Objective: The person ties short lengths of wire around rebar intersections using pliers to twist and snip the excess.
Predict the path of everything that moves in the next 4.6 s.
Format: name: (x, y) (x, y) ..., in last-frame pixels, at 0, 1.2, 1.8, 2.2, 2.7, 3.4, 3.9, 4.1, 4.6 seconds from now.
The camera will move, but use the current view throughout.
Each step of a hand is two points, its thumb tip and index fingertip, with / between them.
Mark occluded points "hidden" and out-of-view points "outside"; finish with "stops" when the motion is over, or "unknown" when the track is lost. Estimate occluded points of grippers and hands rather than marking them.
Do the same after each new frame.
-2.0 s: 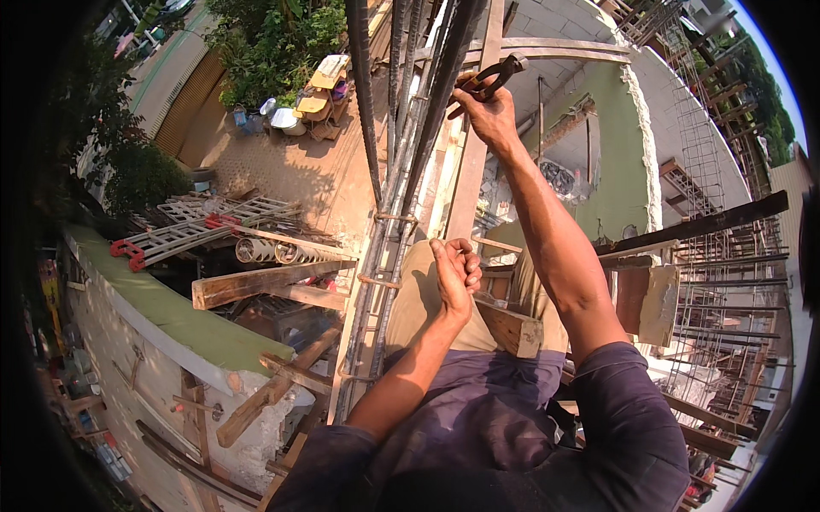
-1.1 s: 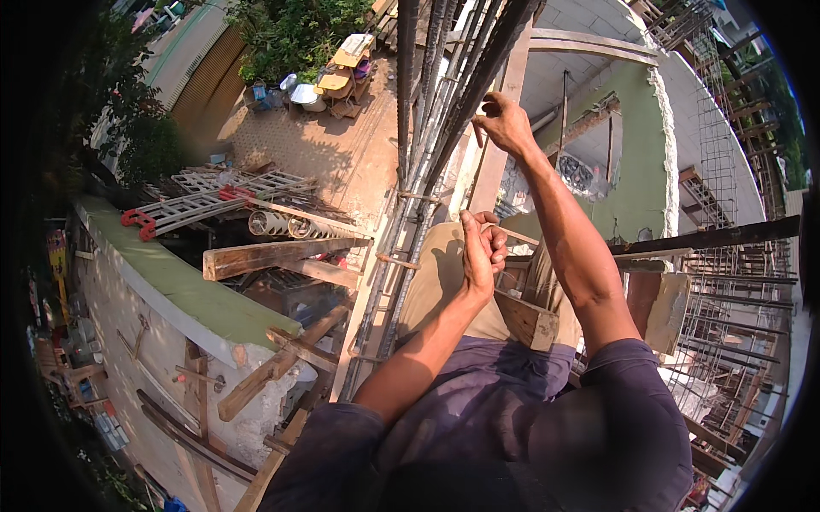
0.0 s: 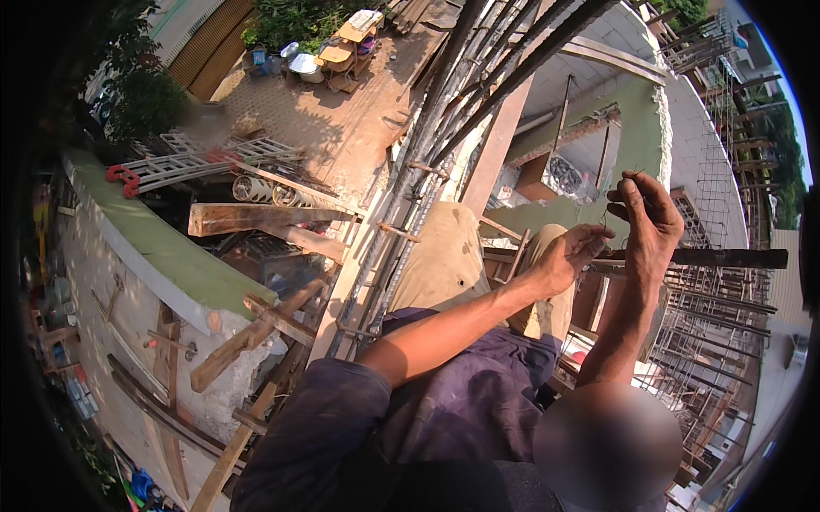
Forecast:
left hand: (599, 240)/(608, 234) (485, 212)/(494, 209) (456, 200)/(465, 188) (458, 173)/(469, 171) (496, 193)/(487, 193) (447, 195)/(480, 175) (453, 189)/(466, 180) (459, 187)/(462, 181) (466, 188)/(454, 180)
right hand: (630, 182)/(628, 172) (445, 188)/(443, 187) (467, 175)/(466, 172) (430, 170)/(432, 165) (421, 169)/(414, 164) (422, 151)/(424, 144) (422, 151)/(427, 145) (421, 153)/(427, 146) (429, 162)/(436, 159)

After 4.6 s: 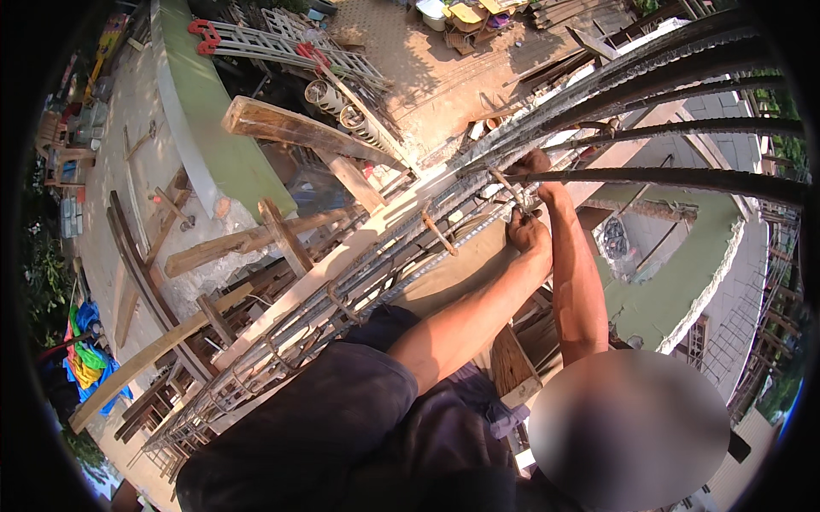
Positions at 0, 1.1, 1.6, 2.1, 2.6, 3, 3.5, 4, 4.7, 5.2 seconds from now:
red-handled pliers: (594, 127) (594, 127) (594, 127) (594, 127) (594, 127) (594, 127) (594, 127) (595, 133) (692, 215) (585, 246)
short tie wire: hidden (515, 199) (519, 198) (504, 197) (502, 191) (502, 194) (500, 193) hidden hidden (492, 195)
left hand: (530, 214)/(523, 199) (529, 220)/(524, 197) (530, 206)/(534, 207) (529, 241)/(509, 211) (527, 246)/(514, 222) (532, 272)/(521, 246) (536, 251)/(513, 228) (514, 192)/(502, 189) (501, 183)/(489, 180) (509, 192)/(505, 188)
right hand: (509, 168)/(517, 168) (515, 187)/(514, 180) (516, 208)/(514, 190) (509, 188)/(503, 198) (533, 188)/(540, 180) (512, 201)/(511, 195) (531, 184)/(542, 181) (583, 136)/(589, 136) (732, 226)/(724, 212) (573, 254)/(575, 221)

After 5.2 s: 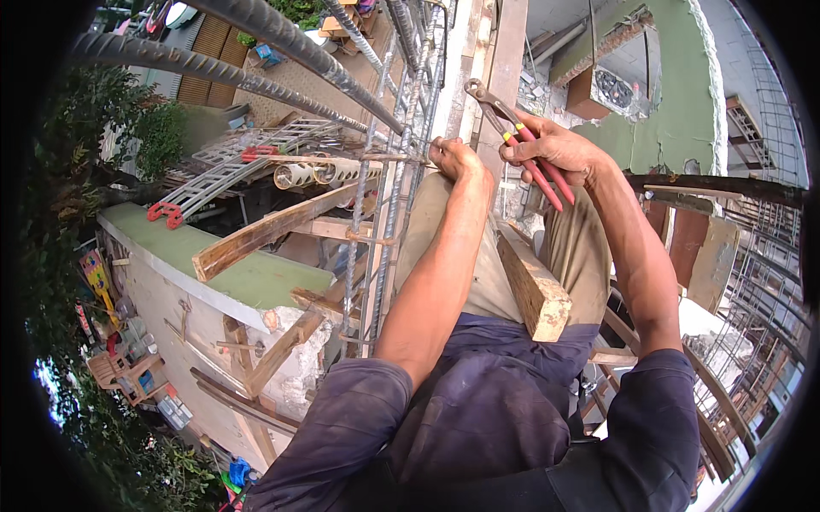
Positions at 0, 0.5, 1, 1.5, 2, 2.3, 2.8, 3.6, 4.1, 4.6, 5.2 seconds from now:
red-handled pliers: (511, 132) (446, 133) (438, 140) (470, 142) (462, 144) (462, 141) (469, 145) (463, 148) (464, 141) (458, 144) (456, 146)
left hand: (437, 140)/(436, 139) (489, 144)/(447, 138) (489, 151)/(458, 139) (437, 126)/(461, 131) (432, 122)/(455, 131) (425, 124)/(447, 130) (432, 119)/(453, 128) (429, 118)/(450, 133) (450, 114)/(468, 120) (445, 108)/(470, 120) (440, 110)/(463, 123)
right hand: (510, 148)/(493, 117) (489, 134)/(443, 122) (482, 146)/(445, 129) (486, 162)/(483, 147) (486, 153)/(506, 167) (507, 151)/(492, 131) (487, 159)/(509, 168) (488, 160)/(500, 156) (510, 155)/(523, 148) (512, 146)/(491, 126) (513, 154)/(501, 129)

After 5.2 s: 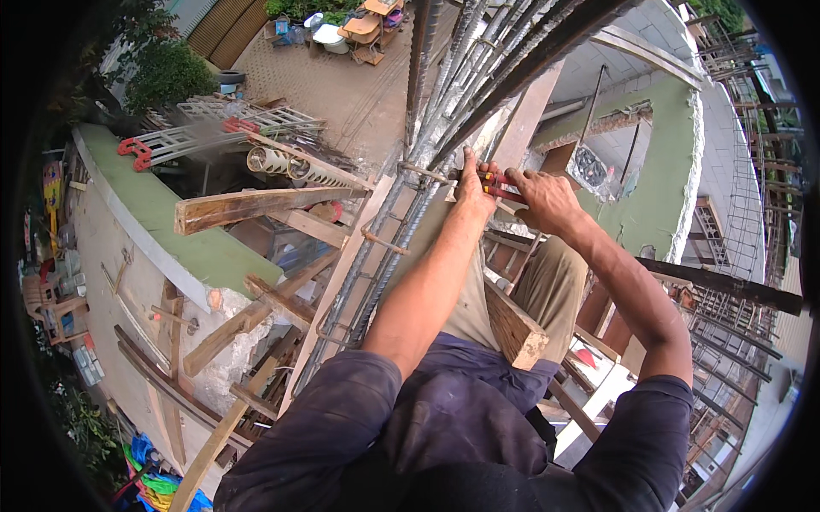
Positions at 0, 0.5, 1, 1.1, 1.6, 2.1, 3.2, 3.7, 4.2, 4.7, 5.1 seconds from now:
red-handled pliers: (491, 183) (489, 186) (488, 191) (484, 189) (487, 178) (486, 185) (487, 188) (487, 183) (480, 191) (463, 174) (460, 172)
left hand: (465, 146)/(479, 164) (466, 152)/(475, 167) (480, 164)/(486, 179) (483, 166)/(491, 181) (499, 179)/(507, 193) (508, 203)/(508, 221) (494, 179)/(500, 191) (522, 218)/(485, 185) (503, 215)/(461, 192) (440, 147)/(448, 160) (437, 140)/(446, 155)
right hand: (519, 205)/(515, 181) (512, 215)/(515, 205) (504, 218)/(508, 217) (510, 212)/(514, 201) (520, 194)/(521, 179) (516, 205)/(516, 183) (513, 211)/(515, 206) (516, 200)/(515, 187) (495, 215)/(495, 219) (495, 203)/(495, 175) (487, 190)/(493, 186)

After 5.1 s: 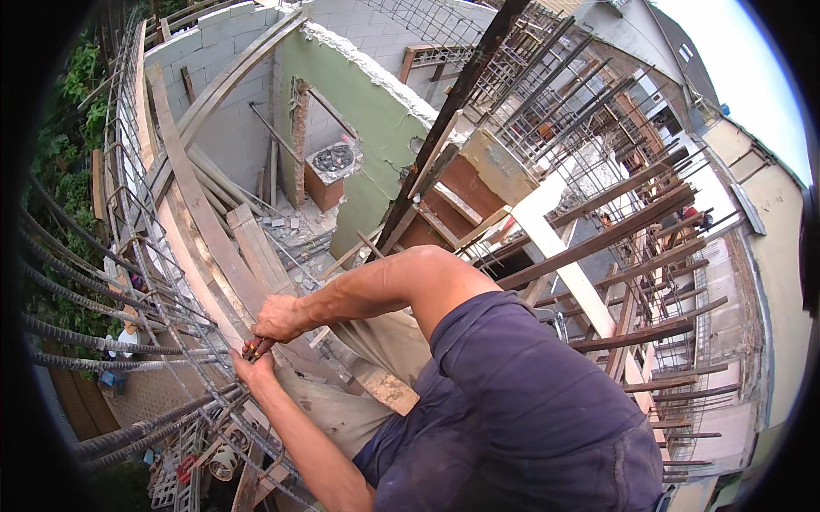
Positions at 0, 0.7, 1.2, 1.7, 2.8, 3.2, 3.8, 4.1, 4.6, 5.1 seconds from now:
red-handled pliers: (255, 348) (258, 347) (260, 348) (258, 330) (345, 316) (313, 237) (373, 323) (331, 303) (337, 308) (351, 331)
left hand: (227, 350)/(241, 349) (228, 348)/(243, 341) (226, 348)/(240, 338) (237, 341)/(256, 339) (309, 290)/(312, 295) (355, 298)/(352, 283) (323, 322)/(329, 322) (395, 350)/(374, 324) (331, 354)/(339, 352) (349, 355)/(345, 342)
right hand: (272, 338)/(272, 330) (279, 345)/(283, 331) (285, 334)/(275, 327) (273, 321)/(274, 312) (385, 289)/(356, 283) (334, 287)/(343, 251) (407, 336)/(389, 311) (360, 348)/(357, 318) (374, 306)/(343, 283) (392, 356)/(372, 334)

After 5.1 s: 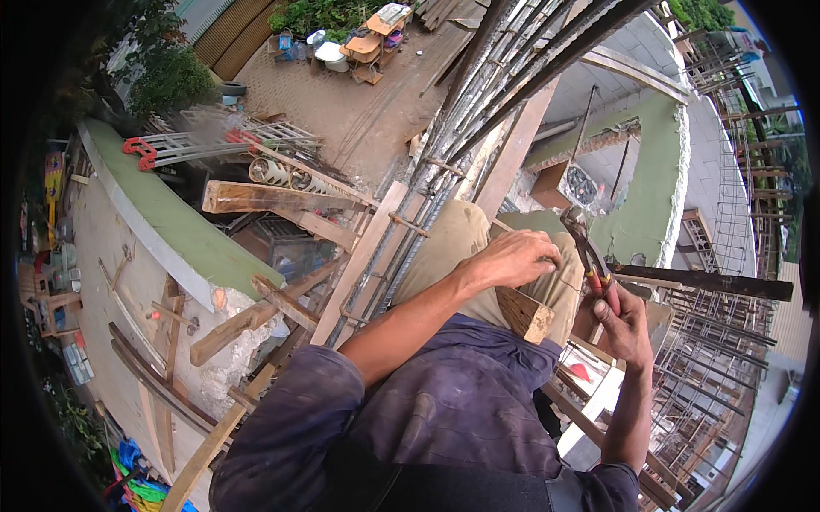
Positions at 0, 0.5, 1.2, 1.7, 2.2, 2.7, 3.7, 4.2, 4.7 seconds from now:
red-handled pliers: (593, 268) (591, 244) (594, 248) (551, 242) (573, 304) (542, 291) (510, 193) stops
short tie wire: (573, 287) (578, 273) (550, 279) (543, 286) (516, 208) (520, 165) (558, 280) (548, 275) (549, 275)
left hand: (550, 270)/(551, 264) (572, 268)/(564, 268) (524, 274)/(514, 292) (541, 290)/(541, 268) (506, 227)/(496, 246) (464, 191)/(469, 218) (516, 302)/(510, 312) (509, 300)/(508, 306) (512, 300)/(511, 305)
right hand: (593, 304)/(589, 283) (593, 276)/(603, 247) (588, 280)/(591, 260) (554, 277)/(559, 249) (586, 336)/(574, 298) (559, 321)/(549, 289) (522, 220)/(521, 195) (522, 221)/(517, 196) (534, 216)/(522, 187)

